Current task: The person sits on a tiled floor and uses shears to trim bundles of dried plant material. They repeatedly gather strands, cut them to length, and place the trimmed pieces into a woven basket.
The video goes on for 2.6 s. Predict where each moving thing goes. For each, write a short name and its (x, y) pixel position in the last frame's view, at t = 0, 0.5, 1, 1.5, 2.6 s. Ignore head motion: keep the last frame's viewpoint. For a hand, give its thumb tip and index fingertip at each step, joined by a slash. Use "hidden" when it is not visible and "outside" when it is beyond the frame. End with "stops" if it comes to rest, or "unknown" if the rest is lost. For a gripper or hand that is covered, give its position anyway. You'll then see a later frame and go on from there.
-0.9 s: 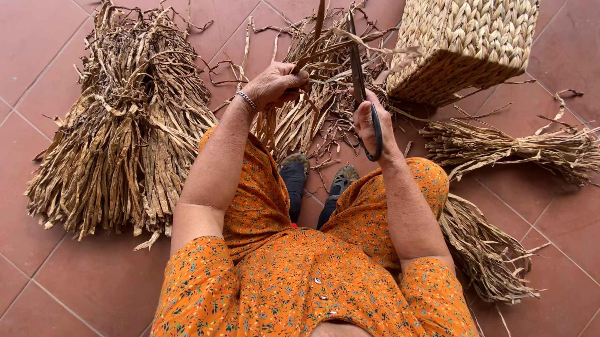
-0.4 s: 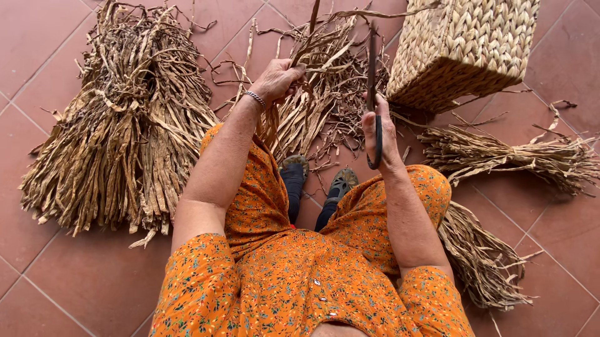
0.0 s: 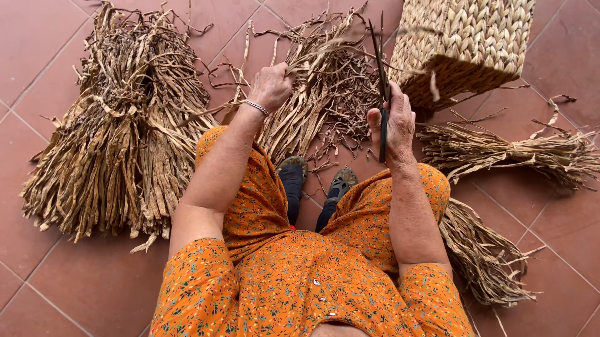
black-handled metal shears: (384, 97) (394, 95) (383, 110) (369, 92) (345, 102)
handful of dried plant strands: (285, 77) (288, 86) (259, 72) (267, 76) (270, 83)
left hand: (292, 72)/(289, 77) (299, 82)/(296, 87) (271, 50)/(279, 54) (281, 66)/(287, 72) (285, 55)/(291, 75)
right hand: (370, 110)/(390, 81) (389, 103)/(387, 92) (406, 113)/(365, 110) (396, 87)/(354, 91) (341, 113)/(344, 99)

